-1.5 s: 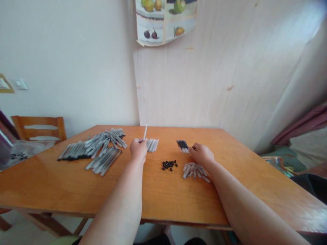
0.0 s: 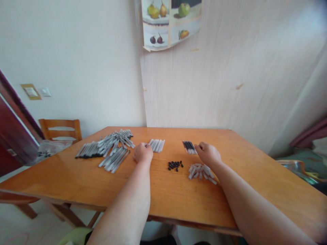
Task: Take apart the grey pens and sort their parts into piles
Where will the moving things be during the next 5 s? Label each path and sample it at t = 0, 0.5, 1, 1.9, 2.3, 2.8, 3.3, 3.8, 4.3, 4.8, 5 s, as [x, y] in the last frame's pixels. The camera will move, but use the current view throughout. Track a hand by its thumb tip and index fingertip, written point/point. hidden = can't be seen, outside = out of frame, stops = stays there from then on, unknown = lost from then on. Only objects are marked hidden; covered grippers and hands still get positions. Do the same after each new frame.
grey pen: hidden hidden hidden [155, 147] [172, 140] [173, 141] [173, 142] [156, 138] [159, 139] stops
translucent pen cap: hidden hidden hidden [155, 157] [177, 149] [179, 149] [180, 148] [186, 151] [198, 155] [197, 161] [198, 166]
black pen tip: hidden hidden hidden [155, 132] [165, 128] [165, 130] [164, 132] [147, 132] [151, 132] [154, 131] [156, 129]
left hand: [148, 145]/[148, 146] [145, 148]/[141, 147] [126, 160]/[124, 160] [156, 144]/[159, 144] [172, 138]/[172, 137] [175, 141]/[175, 140] [174, 140]/[174, 140] [160, 136]/[160, 137] [163, 137]/[162, 139] [165, 138]/[163, 140] [165, 138]/[164, 140]
right hand: [196, 145]/[199, 152] [195, 144]/[196, 151] [194, 145]/[196, 152] [188, 144]/[189, 153] [180, 149]/[179, 156] [179, 150]/[181, 156] [181, 150]/[183, 155] [185, 152]/[186, 155] [197, 158]/[195, 157] [199, 159]/[195, 162] [200, 160]/[194, 161]

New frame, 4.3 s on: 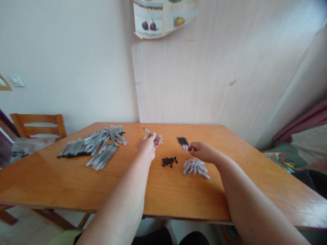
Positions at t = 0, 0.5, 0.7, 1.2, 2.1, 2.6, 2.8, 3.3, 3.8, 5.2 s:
grey pen: [153, 135] [154, 135] [155, 134] [163, 138] [168, 137] [166, 137] stops
translucent pen cap: [192, 150] [191, 157] [191, 161] hidden hidden hidden hidden hidden hidden hidden
black pen tip: [144, 128] [147, 126] [149, 125] [169, 138] [175, 146] stops
left hand: [156, 133]/[155, 135] [158, 134]/[157, 136] [159, 133]/[158, 136] [166, 139]/[166, 135] [171, 136]/[172, 138] [171, 137]/[169, 139] stops
right hand: [191, 153]/[189, 153] [193, 155]/[189, 157] [194, 156]/[188, 157] [185, 144]/[184, 148] [175, 145]/[175, 152] stops

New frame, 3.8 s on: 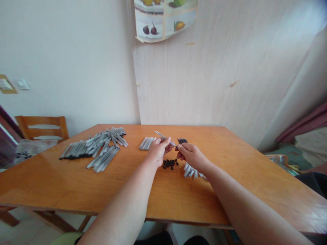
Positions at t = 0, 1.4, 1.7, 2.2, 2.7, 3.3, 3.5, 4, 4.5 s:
grey pen: [166, 139] [165, 139] [165, 139] [165, 139] [165, 141] [162, 141] [160, 140] stops
black pen tip: [176, 147] [176, 148] [175, 148] [176, 148] [176, 149] [177, 150] [178, 152] [178, 161] [180, 161]
left hand: [171, 138]/[169, 142] [171, 138]/[168, 142] [171, 138]/[168, 142] [171, 138]/[168, 142] [172, 138]/[168, 143] [169, 137]/[166, 142] [165, 136]/[163, 141] stops
right hand: [177, 146]/[177, 152] [176, 148]/[178, 154] [176, 150]/[178, 152] [177, 149]/[177, 152] [178, 151]/[180, 151] [178, 152]/[179, 152] [180, 153]/[179, 154] [180, 161]/[179, 163] [182, 161]/[181, 163]

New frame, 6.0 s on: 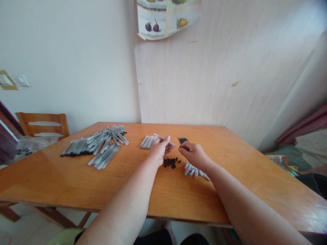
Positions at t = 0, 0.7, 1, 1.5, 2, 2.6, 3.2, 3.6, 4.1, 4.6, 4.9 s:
grey pen: [164, 140] [143, 138] [145, 139] [146, 138] [148, 137] [144, 132] [147, 133] [145, 139] [146, 139] [146, 140] [143, 141]
black ink refill: [176, 146] [185, 136] [189, 142] stops
left hand: [170, 136]/[168, 141] [147, 131]/[150, 136] [147, 133]/[152, 137] [153, 134]/[154, 137] [154, 133]/[153, 138] [152, 137]/[151, 136] [148, 139]/[147, 138] [147, 143]/[147, 142] [148, 144]/[148, 143] [150, 144]/[149, 142] [151, 141]/[149, 141]
right hand: [181, 149]/[181, 152] [193, 143]/[193, 146] [195, 145]/[196, 148] [193, 148]/[194, 151] [192, 149]/[193, 151] [196, 142]/[196, 146] [203, 139]/[201, 144] stops

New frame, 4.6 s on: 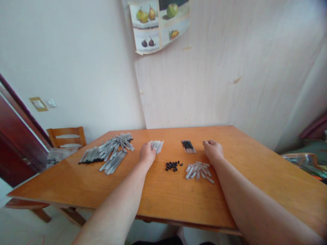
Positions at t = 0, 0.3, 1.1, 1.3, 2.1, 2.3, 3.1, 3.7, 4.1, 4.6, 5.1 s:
left hand: [154, 149]/[153, 147] [154, 146]/[153, 146] [185, 158]/[182, 146] [181, 176]/[182, 169] outside/[178, 241] outside outside outside/[159, 237] [149, 219]/[158, 218] [120, 175]/[120, 173] [120, 165]/[112, 162]
right hand: [204, 142]/[204, 148] [204, 141]/[204, 147] [179, 147]/[178, 138] [180, 162]/[177, 147] [174, 197]/[174, 169] [174, 199]/[177, 171] [158, 210]/[169, 179] [155, 217]/[152, 187] [151, 215]/[151, 187] [169, 183]/[173, 183] [173, 182]/[172, 165]

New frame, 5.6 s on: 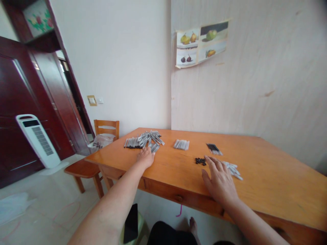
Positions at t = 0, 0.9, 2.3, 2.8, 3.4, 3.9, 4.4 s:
bunch of grey pens: [153, 149] [163, 157] [162, 158] [162, 158] [163, 157] [163, 155] [163, 155]
grey pen: hidden [149, 145] [153, 158] [153, 156] hidden hidden hidden
left hand: [154, 153]/[150, 151] [166, 162]/[161, 159] [158, 143]/[155, 146] [151, 148]/[150, 150] [157, 151]/[158, 152] [166, 162]/[163, 160] [163, 161]/[161, 161]
right hand: [205, 170]/[205, 157] [206, 170]/[205, 159] [205, 171]/[204, 161] [205, 171]/[204, 161] [206, 170]/[205, 161] [245, 165]/[238, 168] unknown

